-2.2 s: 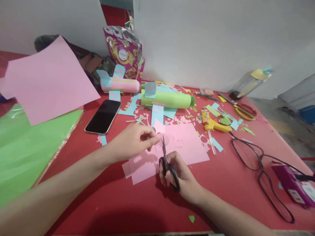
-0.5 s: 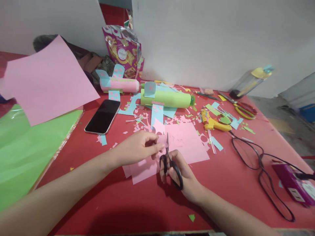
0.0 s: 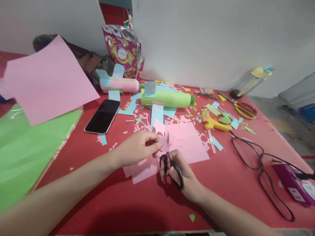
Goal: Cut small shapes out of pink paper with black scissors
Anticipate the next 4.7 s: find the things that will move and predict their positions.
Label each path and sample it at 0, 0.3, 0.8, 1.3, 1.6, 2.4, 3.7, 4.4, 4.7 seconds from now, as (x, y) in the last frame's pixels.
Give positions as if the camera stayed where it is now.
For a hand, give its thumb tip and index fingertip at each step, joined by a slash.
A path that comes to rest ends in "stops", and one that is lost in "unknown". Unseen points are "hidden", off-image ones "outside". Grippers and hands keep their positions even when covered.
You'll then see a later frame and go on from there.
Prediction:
left hand: (163, 143)/(156, 154) (165, 144)/(157, 156) (167, 146)/(159, 159) (167, 149)/(159, 159) (163, 143)/(154, 155) (165, 144)/(158, 154) (161, 138)/(155, 149) (161, 143)/(158, 151) (160, 142)/(155, 150)

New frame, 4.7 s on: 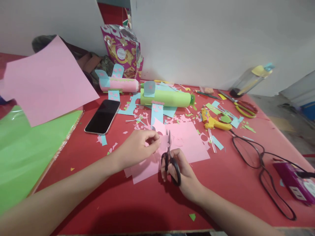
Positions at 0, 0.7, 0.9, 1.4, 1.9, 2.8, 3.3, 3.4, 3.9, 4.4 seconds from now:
small pink paper piece: (164, 142) (163, 139) (164, 139) (165, 141) (164, 140) (162, 138) (161, 139) (161, 138) (162, 136) (160, 140)
left hand: (159, 142)/(155, 150) (163, 139)/(155, 149) (162, 140)/(157, 150) (163, 142)/(159, 153) (163, 142)/(156, 152) (162, 139)/(153, 149) (161, 141)/(154, 146) (160, 140)/(156, 144) (161, 136)/(157, 141) (160, 140)/(153, 149)

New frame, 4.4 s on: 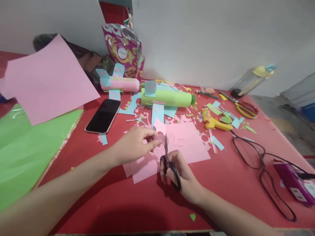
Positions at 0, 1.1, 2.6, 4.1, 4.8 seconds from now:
small pink paper piece: (161, 140) (158, 138) (159, 139) (165, 145) (165, 145)
left hand: (161, 140)/(154, 149) (160, 136)/(152, 144) (161, 137)/(152, 146) (167, 147)/(157, 156) (167, 149)/(158, 156)

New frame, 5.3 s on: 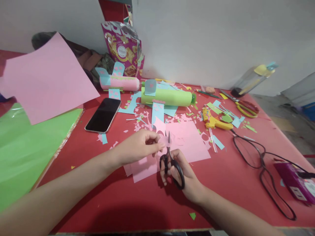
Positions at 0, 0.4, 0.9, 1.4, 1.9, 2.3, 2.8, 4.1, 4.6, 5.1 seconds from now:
small pink paper piece: (164, 144) (163, 141) (165, 144) (164, 141) (163, 140) (162, 140) (160, 139) (162, 139) (161, 138) (159, 139)
left hand: (166, 145)/(157, 153) (163, 142)/(155, 150) (166, 144)/(158, 154) (165, 141)/(156, 151) (164, 139)/(154, 150) (163, 140)/(155, 150) (161, 138)/(152, 146) stops

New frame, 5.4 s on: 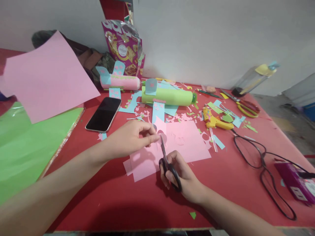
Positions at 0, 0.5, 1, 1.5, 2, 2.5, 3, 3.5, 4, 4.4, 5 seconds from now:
small pink paper piece: (159, 138) (160, 140) (157, 142) (160, 143) (163, 142) (164, 143) (166, 144) (166, 142) (167, 142) (166, 141) (164, 138)
left hand: (162, 137)/(154, 144) (162, 139)/(153, 148) (160, 140)/(151, 149) (162, 142)/(153, 150) (164, 144)/(156, 152) (165, 143)/(162, 157) (169, 145)/(165, 159) (167, 143)/(165, 156) (167, 144)/(159, 157) (166, 143)/(158, 154) (162, 135)/(154, 147)
right hand: (168, 171)/(171, 167) (168, 170)/(171, 165) (166, 173)/(169, 168) (166, 172)/(169, 166) (171, 169)/(172, 165) (172, 167)/(173, 164) stops

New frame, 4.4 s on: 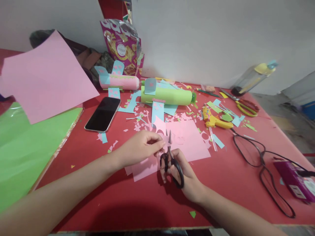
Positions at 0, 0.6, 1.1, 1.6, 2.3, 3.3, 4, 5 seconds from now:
small pink paper piece: (166, 141) (164, 138) (165, 141) (163, 139) (160, 138) (159, 141) (165, 142) (166, 143)
left hand: (165, 142)/(158, 154) (162, 135)/(154, 146) (166, 142)/(160, 152) (163, 140)/(155, 147) (161, 137)/(155, 145) (161, 141)/(155, 148) (166, 144)/(159, 153) (168, 142)/(161, 155)
right hand: (171, 164)/(172, 163) (171, 165)/(172, 164) (171, 166)/(172, 163) (170, 166)/(172, 163) (168, 169)/(171, 165) (167, 172)/(168, 168) (171, 167)/(172, 164) (172, 164)/(172, 163)

